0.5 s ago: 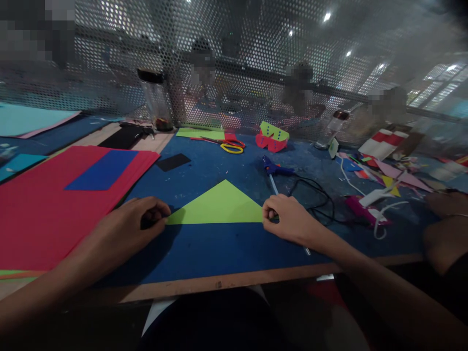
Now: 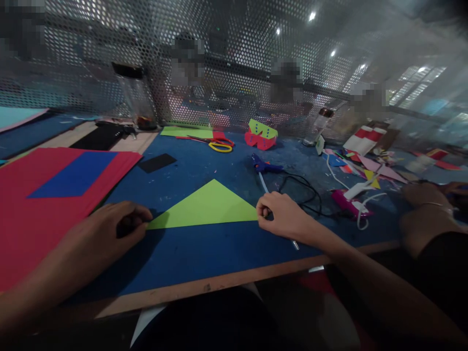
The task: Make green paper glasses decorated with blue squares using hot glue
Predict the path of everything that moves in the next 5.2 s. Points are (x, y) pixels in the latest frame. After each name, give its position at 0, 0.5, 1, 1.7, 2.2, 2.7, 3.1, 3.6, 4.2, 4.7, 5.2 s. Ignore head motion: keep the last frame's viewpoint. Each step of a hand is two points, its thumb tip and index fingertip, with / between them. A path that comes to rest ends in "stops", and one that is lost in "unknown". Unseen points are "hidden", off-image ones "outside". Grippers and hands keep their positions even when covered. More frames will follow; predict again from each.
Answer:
left hand: (146, 223)/(146, 218) (143, 223)/(142, 218) (140, 223)/(141, 220) (184, 224)/(186, 228) (185, 224)/(187, 226) (186, 222)/(185, 226) (186, 222)/(184, 228) (186, 222)/(183, 228) (187, 219)/(175, 227) (185, 217)/(177, 221) (176, 215)/(171, 219)
right hand: (262, 218)/(262, 219) (268, 218)/(263, 217) (272, 217)/(263, 217) (237, 226)/(235, 223) (239, 216)/(236, 220) (235, 220)/(236, 221) (232, 221)/(235, 222) (232, 219)/(236, 221) (232, 217)/(239, 220) stops

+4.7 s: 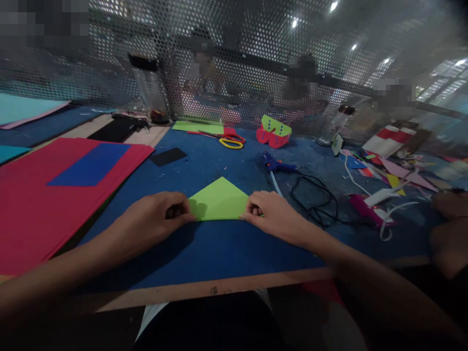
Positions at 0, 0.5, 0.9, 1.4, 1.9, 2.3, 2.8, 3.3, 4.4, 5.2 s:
left hand: (194, 213)/(186, 217) (184, 211)/(180, 214) (178, 211)/(173, 215) (174, 212)/(167, 216) (167, 213)/(162, 215) (201, 218)/(198, 220) (210, 214)/(200, 219) (209, 215)/(200, 218) (209, 214)/(219, 221) (203, 217)/(225, 222)

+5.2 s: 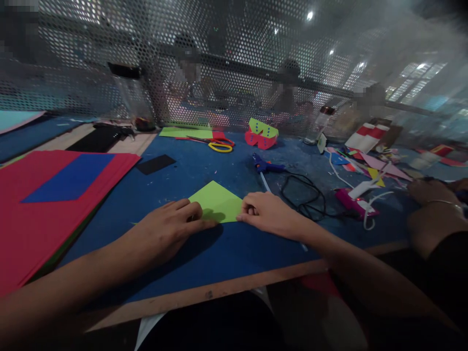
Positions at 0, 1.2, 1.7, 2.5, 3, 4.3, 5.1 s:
right hand: (238, 216)/(247, 219) (245, 217)/(254, 218) (248, 217)/(255, 218) (254, 215)/(258, 216) (261, 213)/(261, 217) (227, 219)/(224, 220) (228, 220)/(226, 218)

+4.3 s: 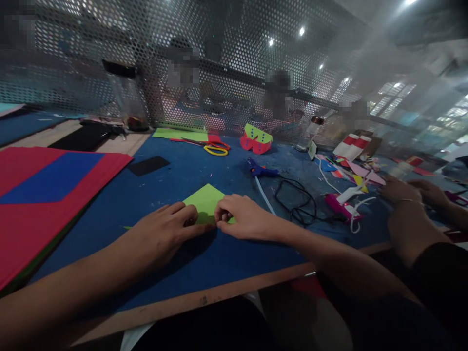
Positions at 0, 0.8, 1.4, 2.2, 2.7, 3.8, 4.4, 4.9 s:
left hand: (187, 226)/(215, 228) (196, 223)/(205, 227) (199, 221)/(195, 227) (191, 223)/(187, 228) (165, 223)/(164, 229) (157, 227)/(153, 233) (145, 228)/(141, 234) (132, 230)/(124, 234)

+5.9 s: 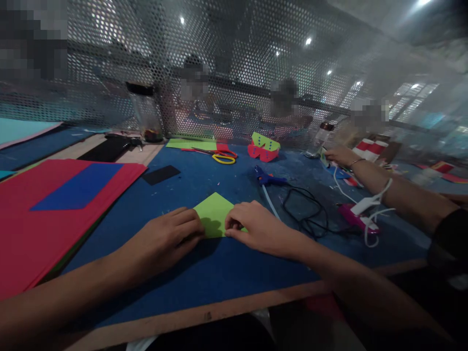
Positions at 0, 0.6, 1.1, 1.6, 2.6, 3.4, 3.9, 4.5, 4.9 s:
left hand: (201, 232)/(203, 240) (199, 234)/(199, 239) (197, 229)/(200, 233) (199, 233)/(204, 234) (195, 232)/(199, 237) (186, 229)/(183, 236) (173, 227)/(170, 233) (168, 228)/(162, 235) (169, 229)/(161, 235)
right hand: (226, 233)/(229, 233) (225, 227)/(230, 230) (222, 232)/(223, 226) (223, 230)/(222, 227) (226, 234)/(228, 234) (234, 231)/(236, 232) (240, 229)/(241, 230) (245, 228)/(247, 229) (245, 227)/(250, 227)

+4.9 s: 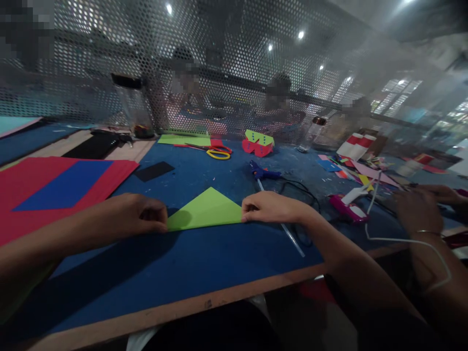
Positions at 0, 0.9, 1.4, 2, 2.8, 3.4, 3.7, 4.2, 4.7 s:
left hand: (165, 224)/(157, 231) (166, 227)/(156, 228) (162, 226)/(155, 228) (160, 228)/(152, 228) (158, 229)/(162, 229) (187, 223)/(176, 226) (188, 221)/(174, 226) (187, 223)/(174, 225) (189, 222)/(190, 227)
right hand: (242, 220)/(246, 220) (244, 220)/(248, 220) (245, 219)/(249, 219) (244, 220)/(251, 219) (244, 220)/(253, 219) (244, 221)/(253, 219) (244, 221)/(254, 219) (248, 219)/(256, 219) (249, 219)/(260, 219)

